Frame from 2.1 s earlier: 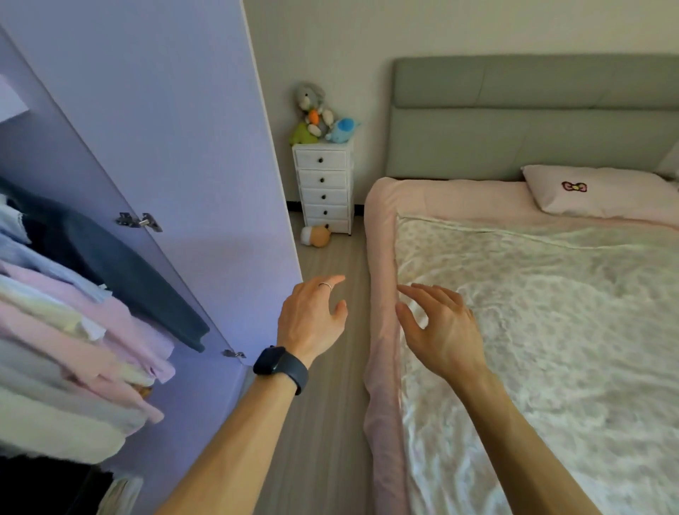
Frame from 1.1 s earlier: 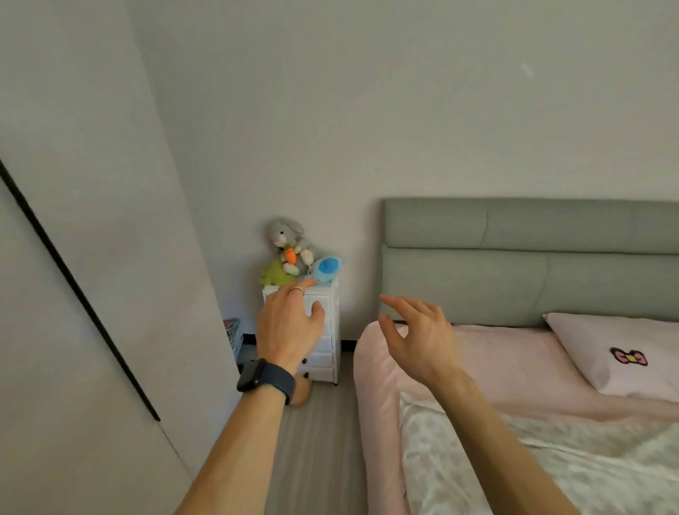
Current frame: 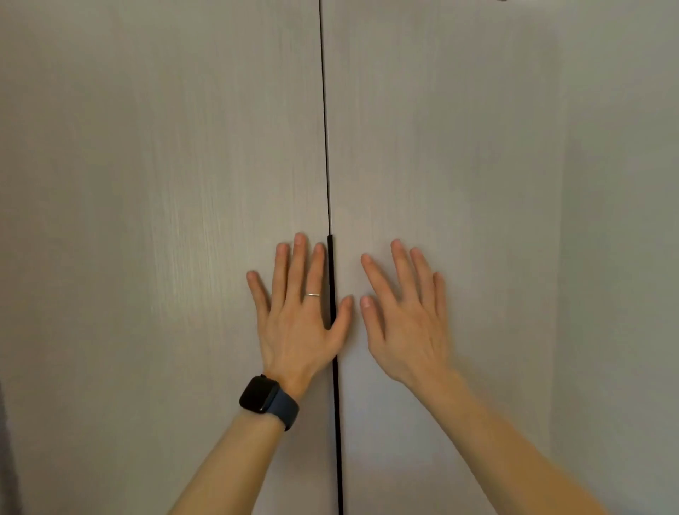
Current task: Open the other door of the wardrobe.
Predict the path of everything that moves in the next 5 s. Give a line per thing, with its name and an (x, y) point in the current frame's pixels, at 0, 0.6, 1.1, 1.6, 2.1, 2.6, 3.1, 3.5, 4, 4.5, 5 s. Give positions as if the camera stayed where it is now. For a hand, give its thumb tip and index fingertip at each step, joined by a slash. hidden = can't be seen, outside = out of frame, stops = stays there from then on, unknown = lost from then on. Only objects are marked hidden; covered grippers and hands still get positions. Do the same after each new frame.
wardrobe door with long black handle: (170, 255) (196, 288) (214, 281) (44, 507) outside outside outside stops
plain wardrobe door without handle: (446, 244) (446, 244) (446, 244) (446, 244) (446, 244) (446, 244) (446, 244) (457, 293) (449, 330) (505, 438) outside
left hand: (343, 296)/(310, 246) (338, 298)/(326, 263) (346, 320)/(344, 296) outside/(51, 462) unknown
right hand: (370, 299)/(373, 258) (364, 294)/(373, 253) (371, 297)/(377, 253) outside unknown

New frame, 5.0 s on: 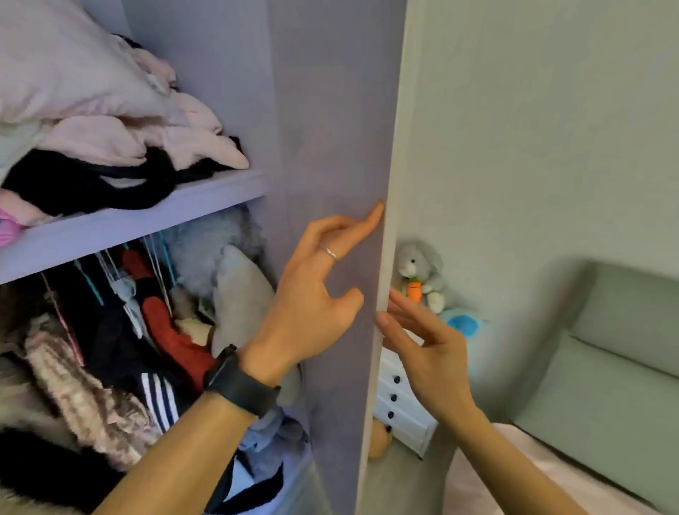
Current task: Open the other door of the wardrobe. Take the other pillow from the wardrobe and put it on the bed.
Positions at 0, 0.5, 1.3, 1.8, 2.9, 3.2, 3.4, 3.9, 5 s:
plain wardrobe door without handle: (339, 234) (381, 181) (338, 93) stops
pink pillow with strawberry patch: (58, 69) (58, 69) (58, 69) (58, 69) outside outside outside (21, 117) (252, 297)
left hand: (349, 289)/(376, 209) (426, 281)/(450, 205) (192, 260)/(197, 229) outside (130, 136)/(136, 142) (171, 196)/(154, 191) (24, 109)/(12, 86) outside (190, 277)/(159, 223)
right hand: (383, 319)/(388, 285) (457, 269)/(468, 244) (249, 263)/(245, 243) outside/(32, 83) (183, 113)/(159, 85) (170, 138)/(180, 139) (161, 132)/(193, 141) (139, 124)/(171, 136) (348, 284)/(387, 233)

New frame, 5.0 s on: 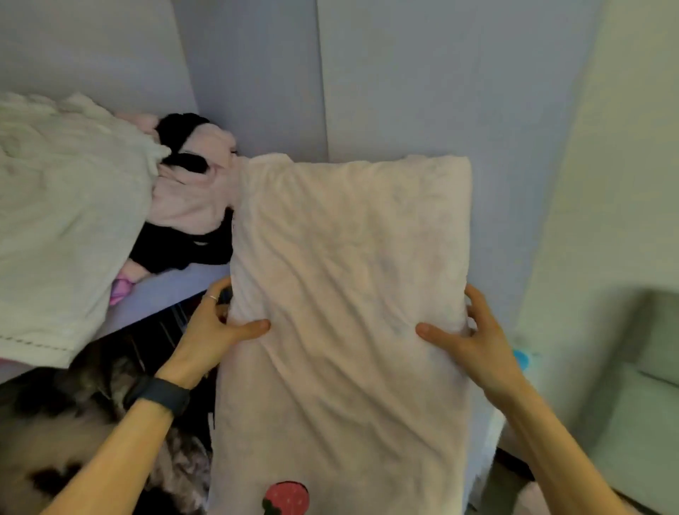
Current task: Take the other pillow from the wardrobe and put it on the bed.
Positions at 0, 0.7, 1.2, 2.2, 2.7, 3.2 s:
pink pillow with strawberry patch: (348, 345) outside outside outside outside outside
left hand: (271, 324)/(244, 276) outside/(553, 461) outside outside outside outside
right hand: (418, 328)/(451, 278) outside outside outside outside outside

